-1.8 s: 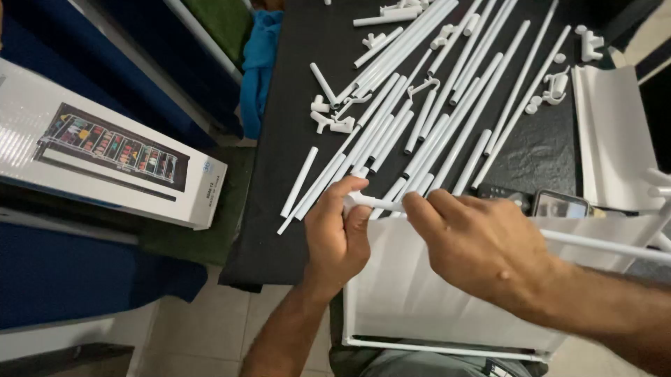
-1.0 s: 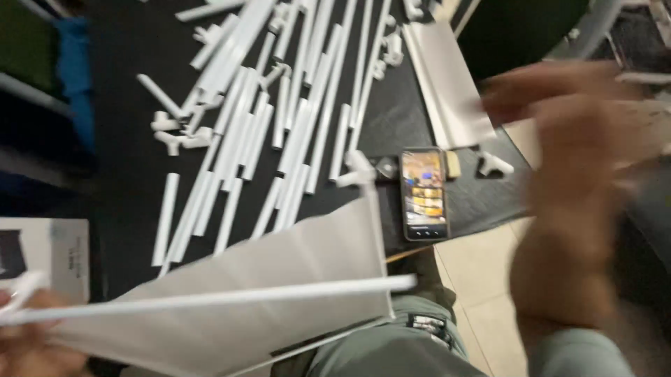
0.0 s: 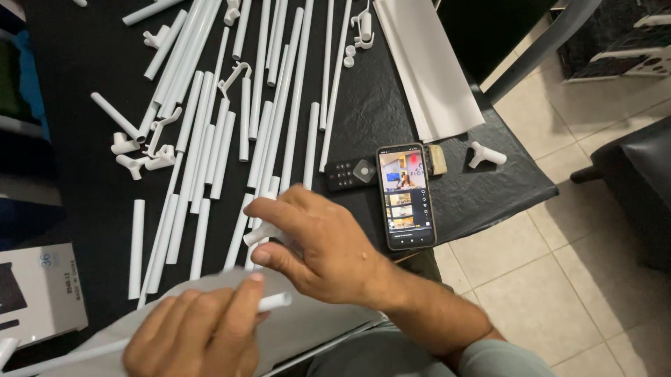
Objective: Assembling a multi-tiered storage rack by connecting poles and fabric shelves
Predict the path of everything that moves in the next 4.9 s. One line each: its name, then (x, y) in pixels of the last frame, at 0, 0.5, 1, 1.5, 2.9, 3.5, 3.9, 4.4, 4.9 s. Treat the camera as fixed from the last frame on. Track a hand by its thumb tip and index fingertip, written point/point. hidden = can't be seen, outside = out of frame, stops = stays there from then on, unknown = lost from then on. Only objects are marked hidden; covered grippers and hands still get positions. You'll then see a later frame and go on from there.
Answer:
white fabric shelf with pole frame: (252, 330) (223, 354) (224, 361) (219, 365) (236, 342) (244, 346) (212, 373) (202, 373) (190, 366)
white shelf crossbar pole: (142, 341) (127, 323) (129, 322) (131, 322) (136, 323) (140, 336) (135, 324) (134, 323) (152, 292)
left hand: (255, 310)/(258, 277) (234, 284)/(235, 263) (235, 268)/(231, 273) (230, 268)/(230, 276) (232, 286)/(225, 262) (255, 303)/(240, 302) (245, 287)/(227, 293) (243, 268)/(225, 283) (122, 314)/(123, 269)
right hand: (258, 253)/(251, 214) (267, 242)/(247, 248) (269, 223)/(254, 238) (269, 227)/(254, 244) (252, 235)/(244, 252) (260, 243)/(252, 232) (264, 244)/(256, 241) (258, 247)/(260, 236) (261, 259)/(273, 234)

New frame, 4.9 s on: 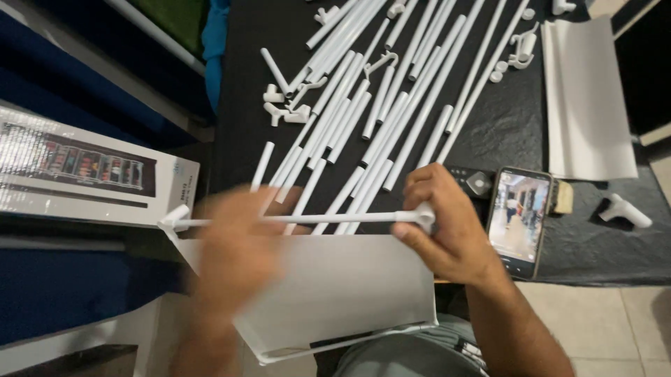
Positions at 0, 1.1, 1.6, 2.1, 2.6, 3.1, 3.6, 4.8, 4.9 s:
white fabric shelf with pole frame: (320, 288) (329, 335) (334, 149) (147, 57) outside outside hidden hidden hidden
white shelf crossbar pole: (299, 219) (317, 253) (249, 154) (217, 107) outside hidden hidden hidden hidden
left hand: (260, 229)/(274, 194) (145, 260)/(180, 241) (213, 240)/(219, 237) (114, 177)/(114, 166) outside outside (341, 220)/(343, 202) (329, 224)/(310, 176) (327, 228)/(305, 174)
right hand: (393, 227)/(407, 210) (487, 233)/(495, 261) outside (641, 169)/(657, 154) (580, 243)/(600, 235) (580, 236)/(593, 229) (584, 235)/(594, 229) (569, 251)/(562, 230) (569, 249)/(565, 235)

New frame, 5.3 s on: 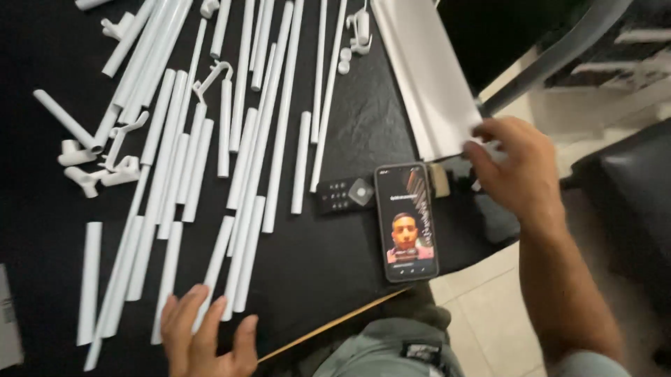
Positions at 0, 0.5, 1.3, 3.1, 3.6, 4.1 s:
creased white fabric sheet: (430, 73) (472, 91) (93, 304) (213, 174) stops
white plastic corner connector: (488, 179) (488, 179) (488, 178) (304, 111) stops
short white tube: (89, 283) (89, 283) (89, 283) (32, 264) hidden hidden
left hand: (249, 317)/(221, 302) (240, 318)/(222, 306) (53, 307)/(48, 283) (48, 289)/(12, 294) (123, 141)/(111, 147) (221, 176)/(185, 171)
right hand: (466, 145)/(474, 131) (500, 98)/(514, 116) (494, 189)/(484, 157) unknown

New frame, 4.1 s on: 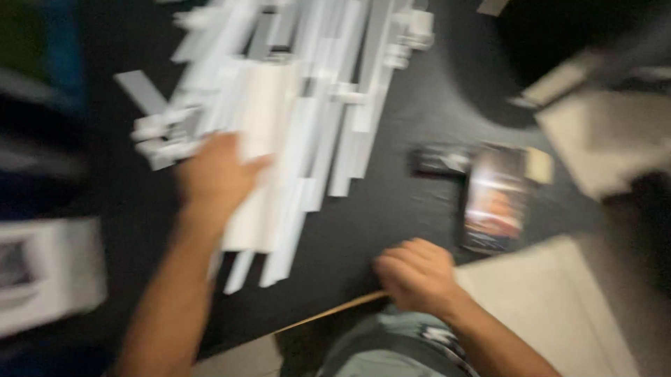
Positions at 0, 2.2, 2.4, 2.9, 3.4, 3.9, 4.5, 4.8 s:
creased white fabric sheet: (262, 157) (245, 260) (234, 262) (179, 226) (166, 283) (195, 247) (169, 244) (172, 250)
left hand: (269, 159)/(237, 152) (135, 288)/(105, 234) (82, 277)/(67, 286) outside (252, 355)/(258, 353) (262, 310)/(271, 298) (197, 334)/(207, 311) (202, 333)/(208, 312)
right hand: (384, 268)/(378, 267) (381, 251)/(379, 246) (392, 250)/(400, 253) (353, 179)/(358, 190) (303, 57)/(298, 53) (319, 162)/(320, 163) (307, 184)/(298, 185) (318, 178)/(305, 177)

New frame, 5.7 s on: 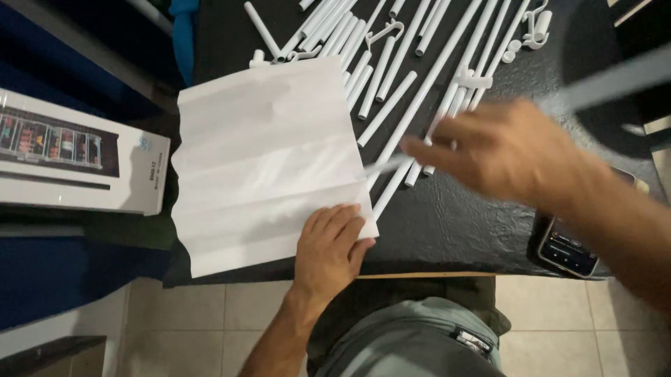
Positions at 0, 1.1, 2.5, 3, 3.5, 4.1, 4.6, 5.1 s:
creased white fabric sheet: (270, 168) (274, 162) (275, 160) (274, 160) (274, 156) (276, 154) (300, 150) (315, 147)
long white pole: (524, 115) (500, 289) (507, 261) (513, 227) (515, 209) (479, 217) (427, 212) (420, 225)
left hand: (376, 240)/(363, 226) (367, 232)/(361, 219) (362, 229)/(361, 220) (362, 230)/(363, 221) (376, 227)/(360, 228) (360, 221)/(353, 222) (389, 223)/(384, 232) (391, 226)/(392, 236)
right hand: (432, 155)/(412, 148) (447, 272)/(422, 241) (455, 261)/(419, 228) (434, 252)/(410, 225) (441, 230)/(414, 222) (484, 223)/(485, 210) (488, 209)/(485, 199) (440, 220)/(440, 216)

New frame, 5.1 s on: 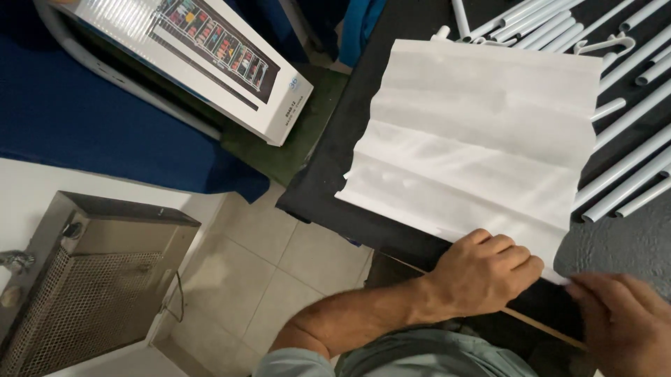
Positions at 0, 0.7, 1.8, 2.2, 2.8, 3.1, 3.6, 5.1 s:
creased white fabric sheet: (472, 147) (480, 154) (475, 160) (475, 160) (475, 160) (475, 160) (461, 156) (506, 181)
long white pole: (550, 275) (547, 294) (461, 258) (462, 256) (451, 249) stops
left hand: (525, 261)/(521, 271) (521, 273)/(525, 277) (548, 86)/(536, 90) (579, 13)/(571, 5) outside/(668, 53) (605, 140)/(625, 125) (595, 61)/(603, 63) (627, 114)/(650, 137)
right hand: (574, 281)/(576, 278) (557, 310)/(556, 297) (560, 305)/(576, 291) (565, 294)/(582, 288) outside outside outside outside

